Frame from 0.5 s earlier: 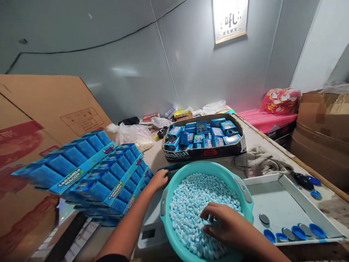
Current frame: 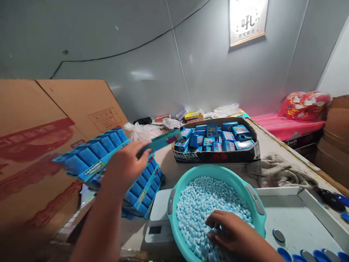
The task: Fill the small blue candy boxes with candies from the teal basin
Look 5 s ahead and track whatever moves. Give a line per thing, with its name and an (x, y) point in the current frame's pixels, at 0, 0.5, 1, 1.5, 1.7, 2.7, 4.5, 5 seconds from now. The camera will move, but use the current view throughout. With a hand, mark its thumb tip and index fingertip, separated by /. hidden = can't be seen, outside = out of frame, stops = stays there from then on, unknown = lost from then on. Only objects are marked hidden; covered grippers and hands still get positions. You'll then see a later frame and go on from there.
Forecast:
empty blue cardboard display tray: (159, 143) (131, 147) (123, 157) stops
small blue candy box: hidden hidden (186, 142) (181, 137) (182, 138) (200, 184) (198, 182) (199, 187)
left hand: (151, 150)/(152, 144) (134, 151)/(132, 148) (182, 143)/(180, 142) (186, 149)/(184, 137) (185, 145)/(185, 136) (194, 182)/(197, 176) (200, 182)/(192, 170) (203, 187)/(197, 176)
right hand: (213, 237)/(206, 229) (213, 240)/(206, 231) (208, 257)/(202, 229) (215, 240)/(206, 228) (213, 239)/(206, 224) (207, 235)/(214, 203) (216, 251)/(204, 228) (208, 242)/(204, 227)

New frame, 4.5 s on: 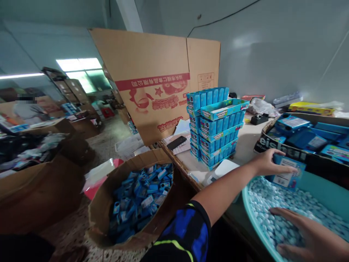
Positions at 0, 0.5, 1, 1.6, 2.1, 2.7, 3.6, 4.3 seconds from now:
small blue candy box: (287, 172) (286, 177) (295, 190) (284, 183) (288, 161) (295, 172) (298, 177) (295, 176)
handful of pale blue candies: hidden hidden hidden hidden hidden hidden (336, 172) (327, 173)
left hand: (298, 173)/(284, 156) (303, 180)/(291, 166) (292, 209)/(308, 186) (307, 188)/(307, 176) (297, 167)/(291, 153) (299, 184)/(303, 173) (296, 187)/(304, 175) (302, 186)/(307, 173)
right hand: (275, 239)/(263, 211) (273, 225)/(265, 210) (279, 231)/(274, 228) (295, 211)/(283, 200) (279, 210)/(295, 199) (271, 203)/(277, 187) (329, 154)/(339, 158) (341, 155)/(333, 159)

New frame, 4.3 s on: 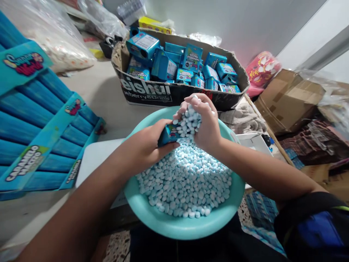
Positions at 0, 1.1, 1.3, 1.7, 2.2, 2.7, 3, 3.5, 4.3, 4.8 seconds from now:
handful of pale blue candies: (189, 122) (185, 123) (186, 123) (188, 124) (184, 126) (182, 116) (180, 117) (183, 114) hidden hidden
left hand: (179, 145)/(176, 124) (175, 142)/(168, 122) (176, 142)/(172, 127) (175, 142)/(178, 135) (176, 143)/(179, 138) (171, 141)/(170, 135) (172, 143)/(171, 135) (171, 141)/(169, 134) (171, 140)/(168, 133) (168, 137)/(165, 132)
right hand: (191, 95)/(187, 102) (186, 102)/(181, 111) (187, 101)/(182, 111) (188, 101)/(184, 113) (188, 108)/(181, 123) (185, 109)/(180, 121) (188, 105)/(180, 117) (189, 105)/(176, 109) (193, 103)/(165, 106) (191, 108)/(159, 107)

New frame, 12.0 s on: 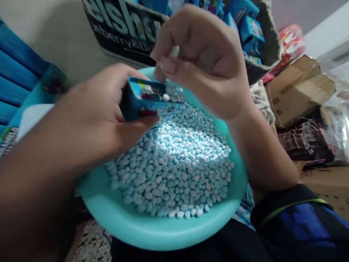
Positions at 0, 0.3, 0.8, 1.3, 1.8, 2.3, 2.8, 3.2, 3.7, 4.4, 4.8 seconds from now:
small blue candy box: (153, 99) (141, 99) (147, 101) (148, 104) (148, 102) (150, 100) (146, 100) (57, 57) (15, 123) (23, 125) (23, 125)
handful of pale blue candies: (173, 71) (171, 81) (175, 87) hidden hidden hidden hidden hidden hidden hidden hidden
left hand: (157, 119)/(142, 85) (155, 115)/(143, 82) (155, 118)/(146, 84) (157, 119)/(150, 89) (156, 118)/(151, 88) (154, 117)/(148, 87) (153, 114)/(141, 81) unknown
right hand: (182, 42)/(175, 80) (160, 82)/(153, 76) (175, 85)/(166, 86) (165, 93)/(157, 93) (155, 93)/(158, 96) (175, 91)/(150, 79) (155, 71)/(152, 90) (147, 103)/(153, 106) (148, 148)/(143, 131) (150, 136)/(146, 135) (148, 130)/(142, 129)

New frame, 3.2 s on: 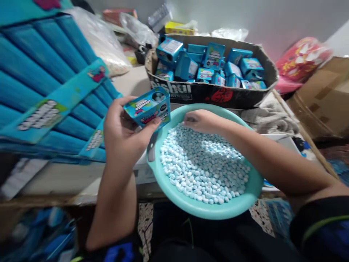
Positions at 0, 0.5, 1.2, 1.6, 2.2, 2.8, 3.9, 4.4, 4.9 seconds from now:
small blue candy box: (148, 110) (125, 140) (127, 141) (127, 141) (127, 141) (127, 141) (162, 125) (169, 131) (182, 137)
small handful of pale blue candies: hidden hidden (189, 136) (190, 132) (189, 133) (189, 134) (190, 120) (202, 103) (199, 100)
left hand: (159, 120)/(140, 102) (130, 152)/(108, 137) (88, 182)/(87, 180) (87, 182)/(87, 178) (87, 183)/(87, 179) (86, 186)/(84, 182) (157, 116)/(147, 112) (181, 131)/(168, 122) (189, 140)/(177, 128)
right hand: (181, 124)/(184, 126) (182, 152)/(179, 142) (183, 143)/(180, 144) (182, 139)/(179, 139) (184, 139)/(179, 141) (182, 143)/(179, 141) (187, 128)/(192, 130) (194, 93)/(197, 101) (194, 87)/(194, 95)

